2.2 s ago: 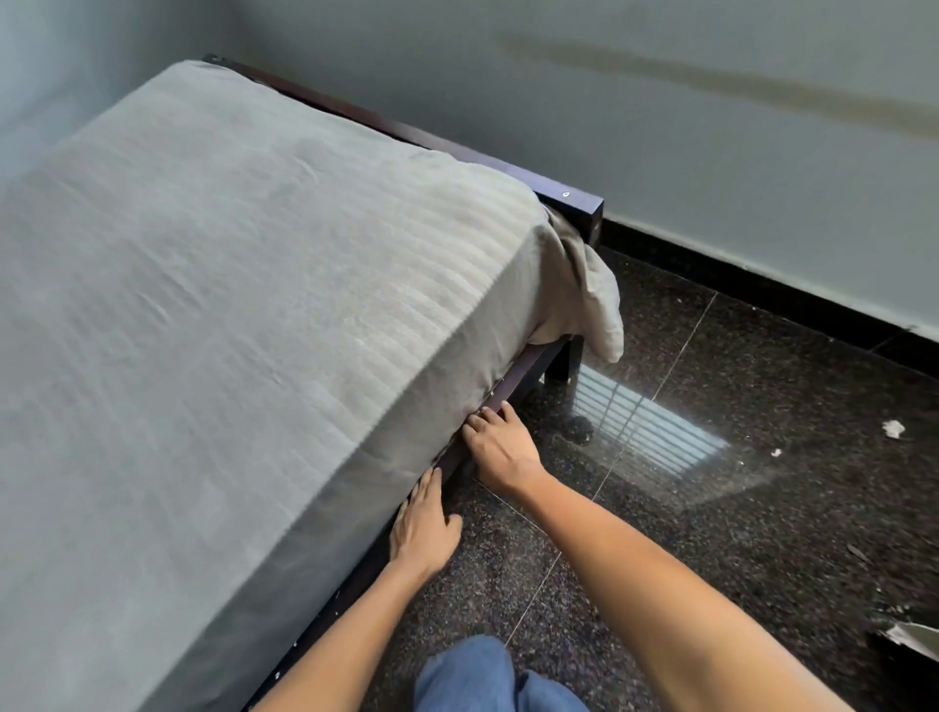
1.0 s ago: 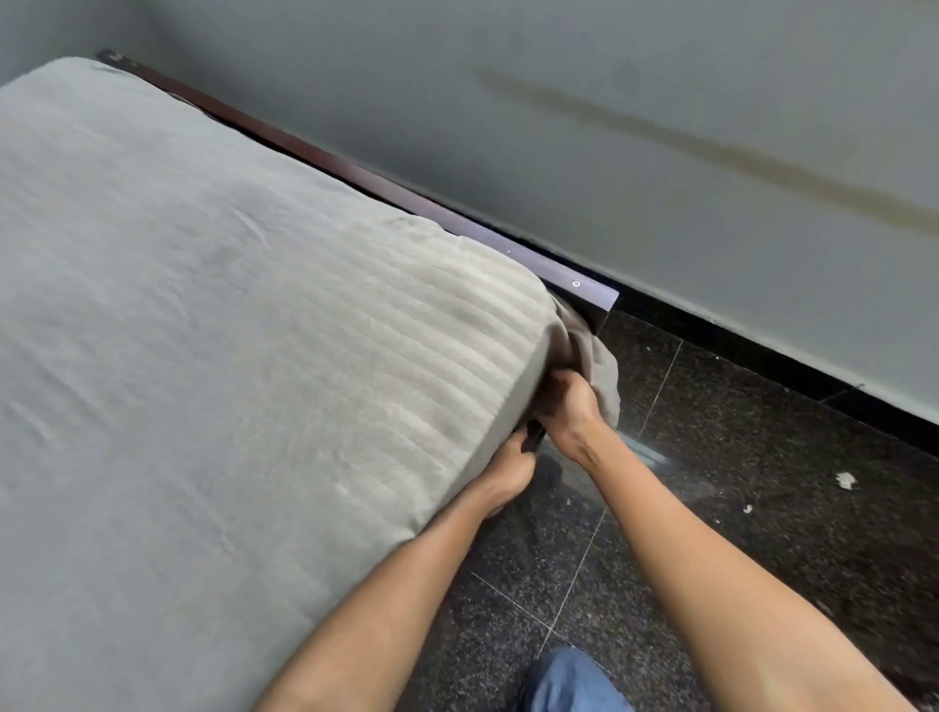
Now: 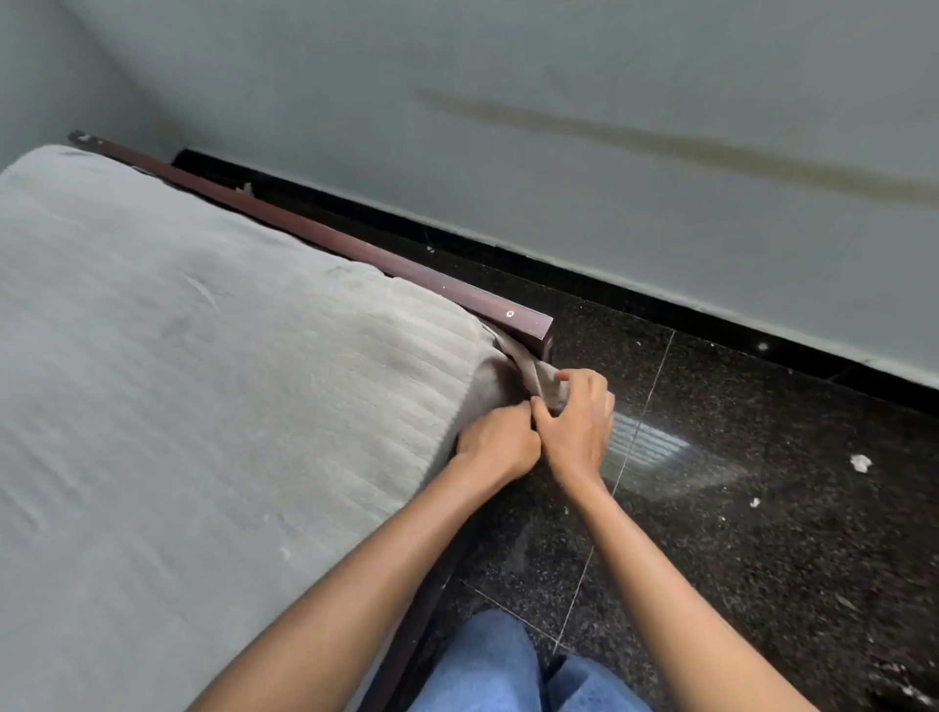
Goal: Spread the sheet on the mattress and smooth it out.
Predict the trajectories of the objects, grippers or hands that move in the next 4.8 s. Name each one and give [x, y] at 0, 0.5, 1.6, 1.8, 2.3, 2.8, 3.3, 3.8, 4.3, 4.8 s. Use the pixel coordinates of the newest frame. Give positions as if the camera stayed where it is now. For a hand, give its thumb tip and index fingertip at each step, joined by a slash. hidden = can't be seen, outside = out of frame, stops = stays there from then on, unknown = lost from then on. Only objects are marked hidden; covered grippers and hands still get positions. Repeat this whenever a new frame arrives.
grey striped bed sheet: [205, 404] [237, 358] [281, 345] [279, 341] [281, 330] [278, 330] [273, 340] [267, 348] [256, 356] [251, 359]
left hand: [527, 427]/[531, 412] [483, 342]/[482, 345] [449, 313]/[465, 319] [457, 308]/[460, 322] [443, 296]/[450, 313] stops
right hand: [544, 399]/[554, 385] [528, 384]/[545, 409] [538, 410]/[528, 392] [515, 409]/[506, 397] [520, 388]/[499, 384] [511, 387]/[494, 375] [530, 404]/[518, 389] [513, 411]/[499, 403] [509, 363]/[494, 371] [499, 429]/[486, 432]

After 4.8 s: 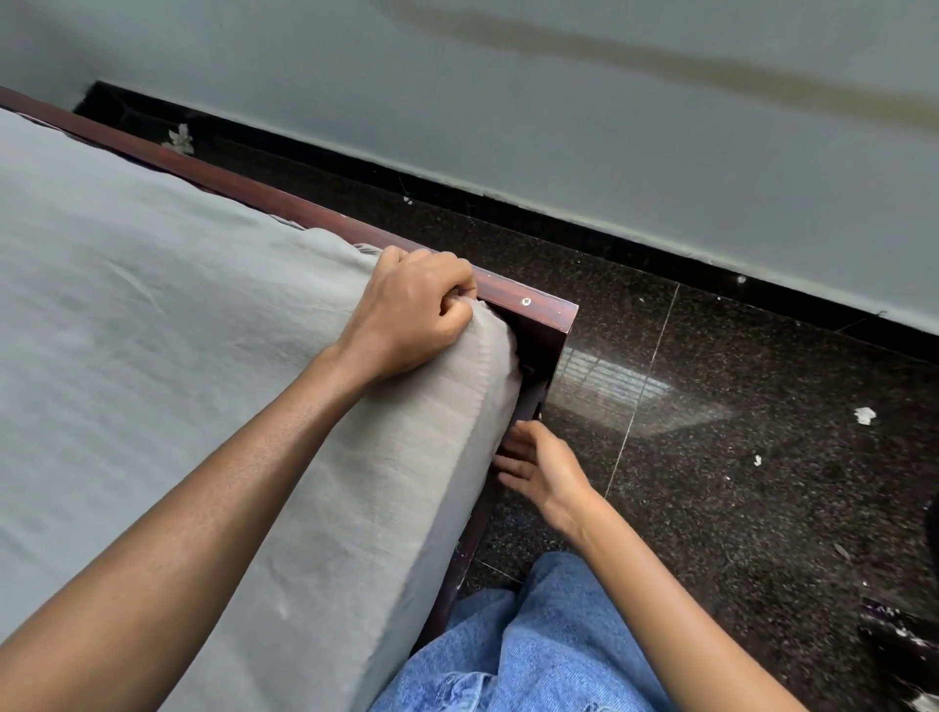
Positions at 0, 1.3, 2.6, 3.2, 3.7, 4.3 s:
grey striped bed sheet: [213, 382] [66, 411] outside outside outside outside
left hand: [451, 294]/[462, 302] [307, 254]/[319, 250] [168, 377]/[145, 342] [165, 377]/[146, 341] [192, 541]/[177, 491] outside
right hand: [511, 425]/[498, 429] [341, 245]/[332, 237] [177, 376]/[164, 308] [196, 365]/[177, 303] [190, 491]/[202, 416] outside

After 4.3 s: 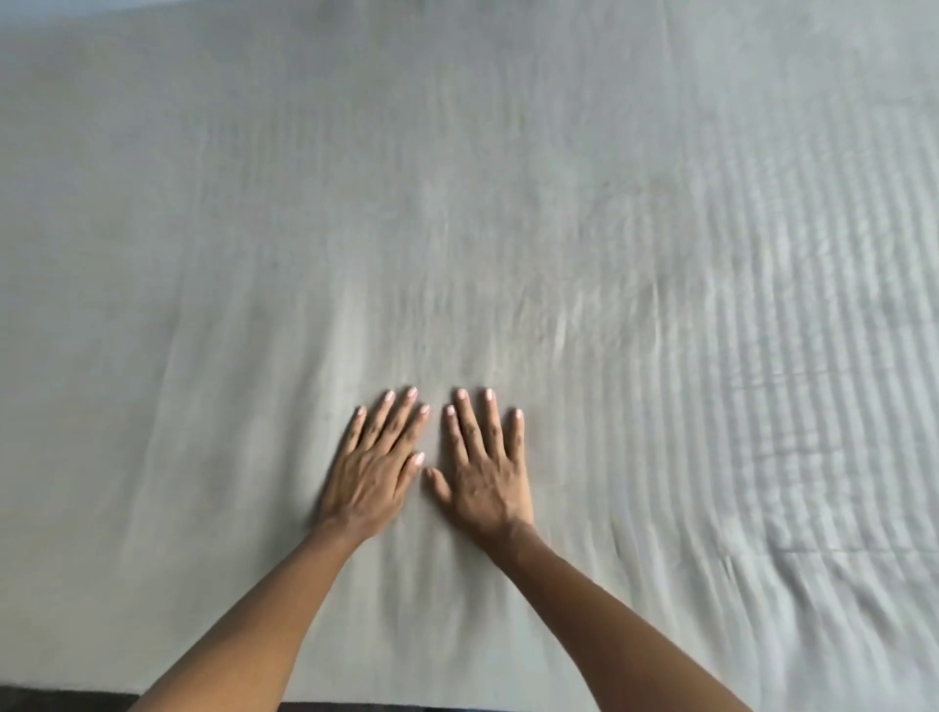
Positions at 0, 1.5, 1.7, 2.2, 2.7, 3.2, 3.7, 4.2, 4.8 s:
grey striped bed sheet: [455, 330] [502, 202] [458, 194] [502, 206] [444, 251] [441, 251] [443, 318] [264, 334] [162, 338]
left hand: [417, 452]/[419, 399] [420, 256]/[409, 229] [426, 224]/[407, 208] [651, 153]/[654, 132] [425, 215]/[425, 182] [440, 296]/[424, 264] [608, 409]/[619, 368] [325, 418]/[335, 376] [95, 419]/[93, 384]
right hand: [430, 466]/[458, 413] [442, 259]/[455, 224] [463, 232]/[482, 188] [760, 131]/[813, 110] [501, 175]/[542, 132] [458, 296]/[481, 244] [623, 386]/[669, 340] [325, 407]/[369, 361] [84, 413]/[111, 368]

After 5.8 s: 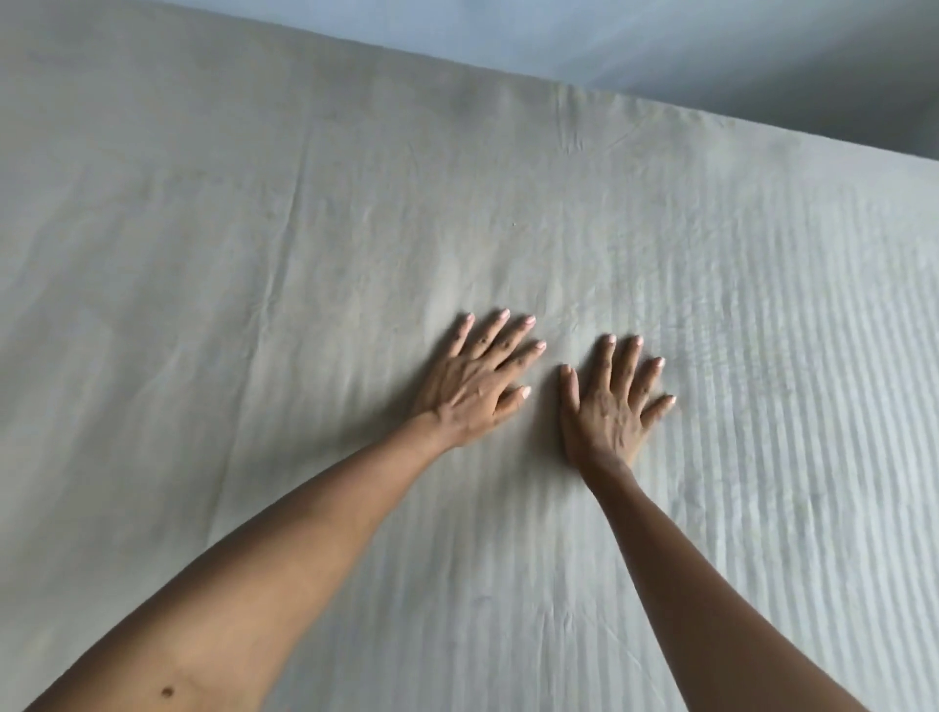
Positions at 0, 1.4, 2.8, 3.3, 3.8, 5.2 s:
grey striped bed sheet: [514, 411] outside outside outside outside outside
left hand: [521, 387]/[529, 345] outside outside/[5, 542] outside outside outside
right hand: [565, 368]/[611, 335] outside outside/[38, 529] outside outside outside

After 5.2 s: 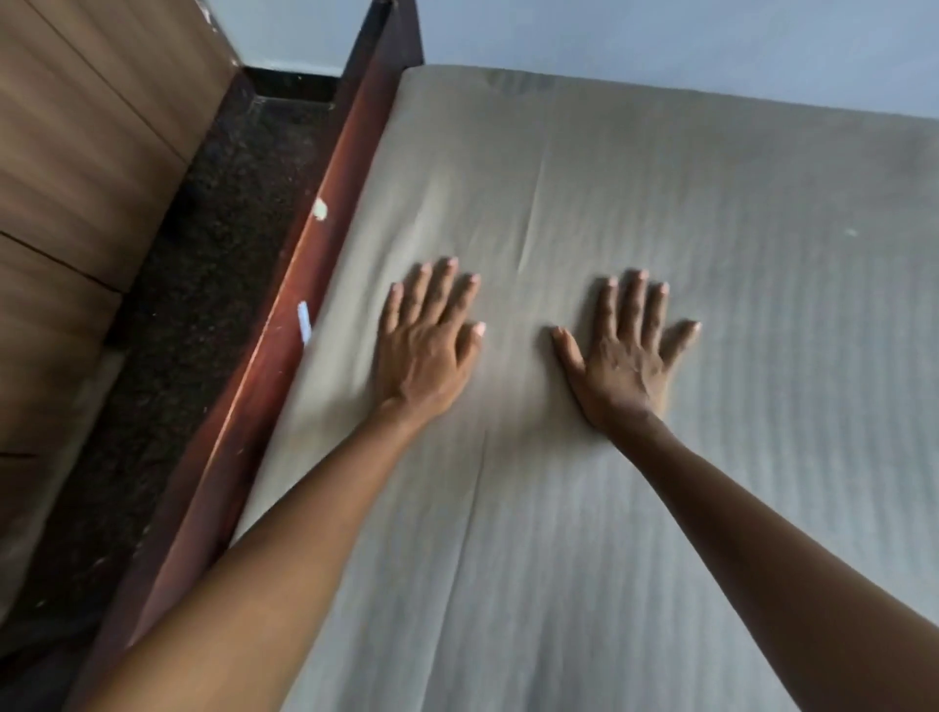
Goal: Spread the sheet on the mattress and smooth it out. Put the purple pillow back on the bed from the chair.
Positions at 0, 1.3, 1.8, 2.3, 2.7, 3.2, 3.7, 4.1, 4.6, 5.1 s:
grey striped bed sheet: [660, 396] [608, 575] [706, 710] outside outside outside stops
left hand: [471, 327]/[464, 281] outside/[215, 650] outside outside outside outside outside outside unknown
right hand: [555, 328]/[613, 278] outside/[231, 637] outside outside outside outside outside outside unknown

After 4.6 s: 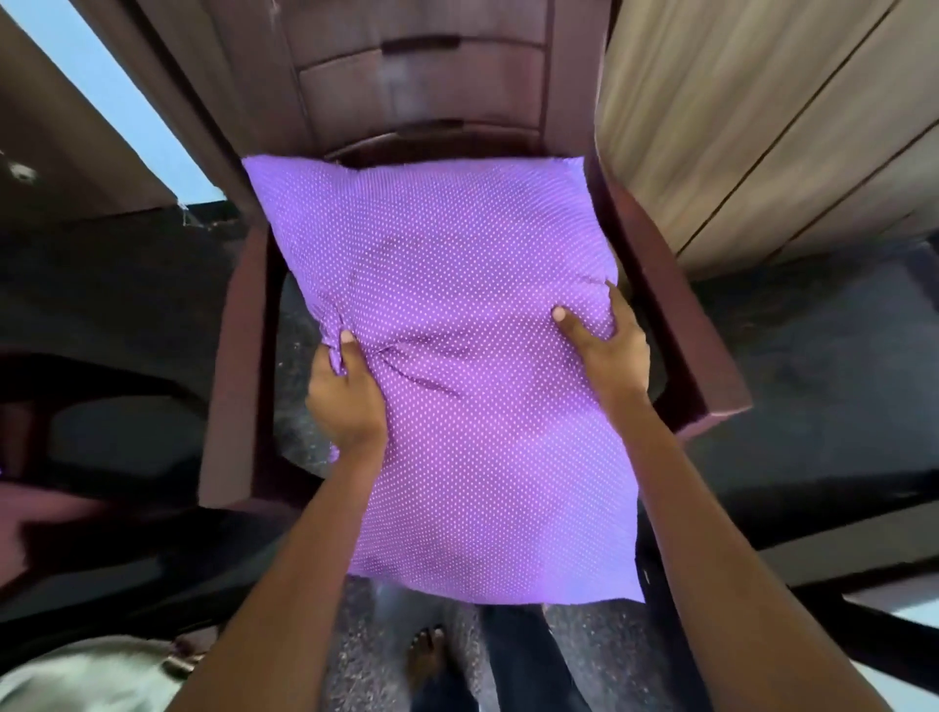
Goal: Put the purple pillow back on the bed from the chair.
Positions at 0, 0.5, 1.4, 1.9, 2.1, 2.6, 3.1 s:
purple dotted pillow: [477, 367] [578, 425] outside outside outside outside outside
left hand: [339, 337]/[342, 335] [385, 217]/[404, 255] unknown
right hand: [555, 309]/[604, 282] [910, 328]/outside unknown

